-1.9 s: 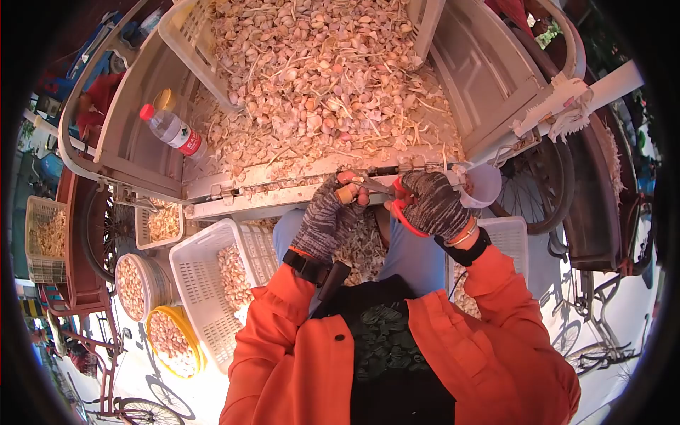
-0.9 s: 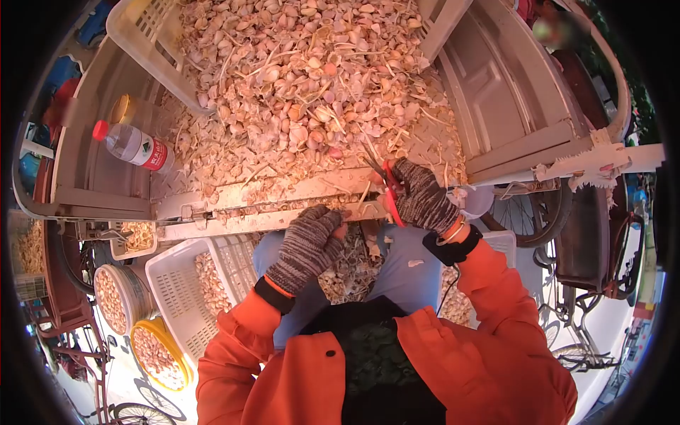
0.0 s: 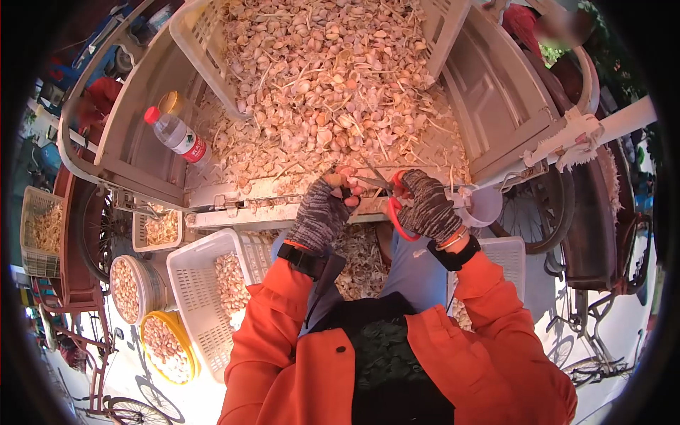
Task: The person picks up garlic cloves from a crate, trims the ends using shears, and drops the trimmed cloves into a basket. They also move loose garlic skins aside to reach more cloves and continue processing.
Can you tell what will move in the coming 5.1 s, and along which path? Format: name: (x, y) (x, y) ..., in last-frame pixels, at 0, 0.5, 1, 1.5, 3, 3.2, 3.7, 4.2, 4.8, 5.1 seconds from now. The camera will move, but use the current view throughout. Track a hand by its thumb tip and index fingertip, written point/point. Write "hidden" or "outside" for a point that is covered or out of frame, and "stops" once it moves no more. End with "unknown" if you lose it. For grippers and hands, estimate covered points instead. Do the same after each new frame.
red-handled shears: (391, 195) (366, 168) (346, 143) (362, 149) (346, 147) (377, 141) (372, 177) (352, 143) (395, 203) (389, 221)
garlic clove: (348, 181) (308, 202) hidden hidden hidden hidden hidden hidden hidden hidden
garlic clove: hidden hidden hidden hidden hidden hidden hidden hidden (347, 181) (354, 206)
left hand: (337, 174)/(346, 171) (301, 184)/(312, 186) (302, 154)/(305, 150) (336, 166)/(338, 160) (333, 162)/(330, 150) (344, 162)/(339, 149) (331, 184)/(340, 183) (334, 161)/(326, 149) (343, 177)/(349, 174) (355, 205)/(359, 191)
right hand: (394, 204)/(397, 182) (368, 174)/(371, 162) (339, 147)/(343, 134) (354, 159)/(360, 143) (349, 152)/(354, 138) (373, 146)/(379, 135) (367, 185)/(371, 167) (355, 150)/(359, 134) (382, 224)/(401, 199) (377, 240)/(395, 216)

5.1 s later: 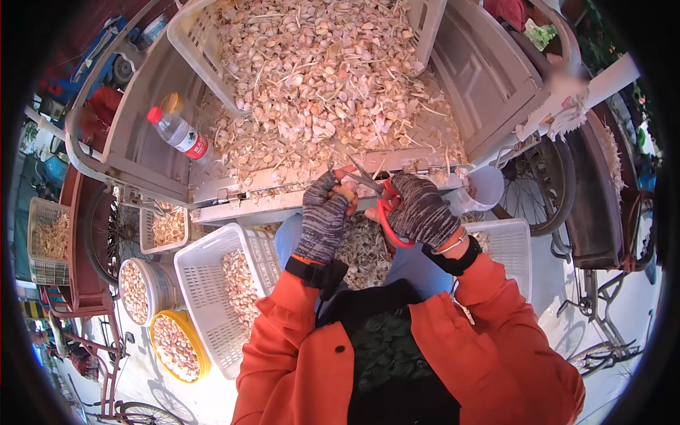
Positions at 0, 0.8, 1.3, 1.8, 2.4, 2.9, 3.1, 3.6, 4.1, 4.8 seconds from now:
red-handled shears: (384, 198) (394, 183) (391, 166) (418, 228) (445, 239) (389, 198) (371, 187) (359, 166) (377, 147) (374, 195)
garlic clove: (348, 185) (244, 247) hidden hidden hidden hidden hidden hidden hidden hidden
garlic clove: hidden hidden hidden hidden hidden hidden hidden hidden (305, 137) (326, 181)
left hand: (349, 183)/(353, 171) (248, 250)/(248, 242) (318, 161)/(320, 147) (407, 148)/(407, 135) (418, 159)/(424, 141) (302, 143)/(301, 136) (310, 147)/(307, 133) (310, 143)/(306, 137) (311, 147)/(310, 141) (334, 187)/(333, 179)
right hand: (373, 216)/(390, 193) (387, 187)/(395, 176) (392, 168)/(401, 155) (415, 229)/(412, 222) (434, 246)/(433, 242) (383, 217)/(393, 196) (365, 204)/(376, 185) (360, 165)/(369, 154) (374, 156)/(379, 143) (374, 203)/(379, 187)

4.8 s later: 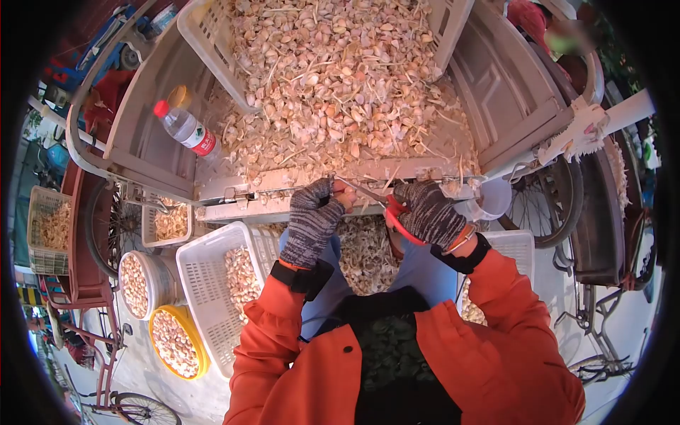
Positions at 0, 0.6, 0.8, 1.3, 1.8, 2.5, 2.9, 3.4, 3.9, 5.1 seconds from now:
red-handled shears: (390, 206) (408, 167) (399, 147) (406, 208) (390, 179) (383, 127) (397, 162) (389, 203) (397, 184) (429, 192)
garlic clove: hidden hidden (363, 156) (318, 200) hidden hidden hidden hidden hidden hidden
garlic clove: hidden hidden hidden hidden hidden hidden (348, 141) (346, 196) hidden hidden
left hand: (349, 197)/(348, 187) (353, 156)/(346, 139) (362, 163)/(360, 148) (321, 204)/(324, 186) (320, 144)/(321, 141) (346, 148)/(338, 128) (346, 146)/(354, 139) (346, 204)/(349, 204) (239, 269)/(237, 264) (365, 135)/(367, 131)
right hand: (390, 214)/(395, 198) (405, 176)/(409, 164) (386, 155)/(393, 146) (395, 227)/(391, 213) (387, 192)/(391, 179) (386, 131)/(390, 123) (395, 172)/(399, 156) (388, 212)/(391, 199) (399, 189)/(408, 179) (431, 201)/(436, 186)

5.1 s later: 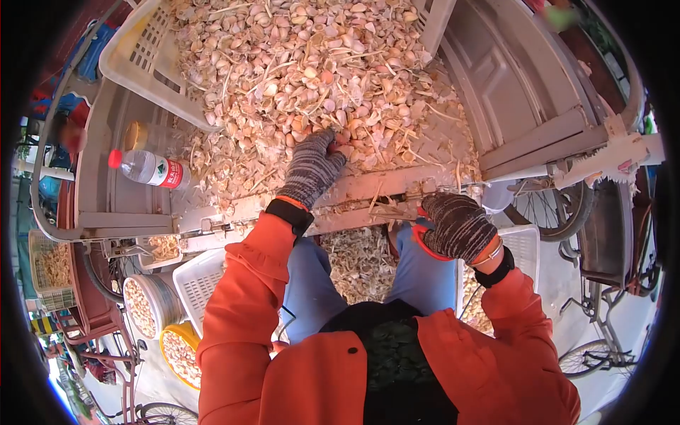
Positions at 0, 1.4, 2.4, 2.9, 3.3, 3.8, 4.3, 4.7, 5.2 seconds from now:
red-handled shears: (419, 218) (413, 246) (395, 219) (394, 230) (393, 222) (418, 216) (428, 226) (400, 220) (386, 254)
garlic clove: (340, 139) (335, 226) (346, 206) (347, 214) (347, 205) hidden hidden hidden hidden
garlic clove: hidden hidden hidden hidden hidden hidden (331, 146) (348, 194) (337, 221)
left hand: (340, 151)/(343, 144) (329, 224)/(334, 216) (339, 210)/(347, 202) (343, 217)/(347, 210) (341, 207)/(347, 203) (335, 158)/(335, 147) (337, 153)/(335, 146) (347, 198)/(348, 177) (338, 232)/(335, 220)
right hand: (420, 229)/(427, 210) (403, 257)/(419, 241) (396, 232)/(403, 212) (398, 239)/(407, 219) (392, 233)/(402, 216) (405, 232)/(418, 216) (417, 239)/(429, 227) (399, 231)/(409, 215) (386, 260)/(396, 246)

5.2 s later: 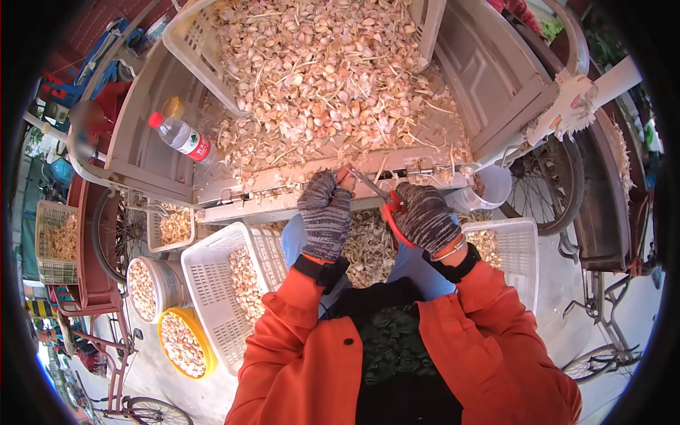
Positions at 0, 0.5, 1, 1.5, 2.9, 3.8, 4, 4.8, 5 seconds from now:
red-handled shears: (389, 203) (421, 189) (424, 193) (426, 191) (428, 167) (392, 155) (410, 168) (422, 185) (416, 191)
garlic clove: (347, 173) (327, 163) hidden hidden hidden hidden hidden hidden hidden
garlic clove: hidden hidden hidden hidden hidden (382, 158) (386, 173) (391, 194) (391, 192)
left hand: (349, 182)/(346, 173) (322, 154)/(332, 152) (359, 146)/(359, 119) (362, 146)/(358, 126) (375, 135)/(370, 123) (374, 166)/(377, 140) (379, 187)/(385, 159) (384, 205)/(387, 194) (384, 195)/(385, 187)
right hand: (389, 208)/(397, 197) (404, 186)/(415, 185) (418, 191)/(423, 182) (414, 197)/(427, 187) (428, 172)/(435, 161) (388, 167)/(395, 145) (404, 171)/(403, 165) (395, 204)/(402, 191) (398, 207)/(404, 190)

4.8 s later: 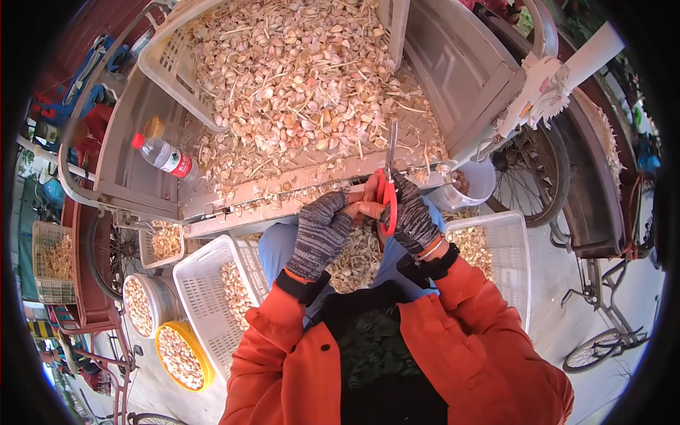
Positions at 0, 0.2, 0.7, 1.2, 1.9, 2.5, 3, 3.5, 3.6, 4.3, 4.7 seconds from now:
red-handled shears: (389, 188) (383, 194) (351, 127) (336, 121) (312, 189) (321, 220) (325, 217) (331, 230) (341, 234) (327, 224) (340, 217)
garlic clove: hidden hidden hidden hidden (291, 206) (283, 217) (287, 221) (279, 221) (253, 227) hidden hidden
left hand: (353, 210)/(356, 199) (354, 201)/(355, 192) (320, 151)/(315, 133) (289, 148)/(295, 148) (272, 204)/(282, 193) (269, 220)/(280, 206) (276, 224)/(288, 210) (266, 225)/(274, 212) (247, 229)/(252, 220) (231, 160)/(229, 141) (239, 149)/(238, 140)
right hand: (362, 208)/(369, 195) (366, 211)/(371, 194) (354, 133)/(358, 119) (332, 136)/(335, 119) (292, 213)/(295, 191) (327, 230)/(326, 207) (334, 224)/(333, 204) (331, 236)/(336, 222) (320, 243)/(330, 227) (320, 239)/(330, 221) (330, 229)/(339, 215)

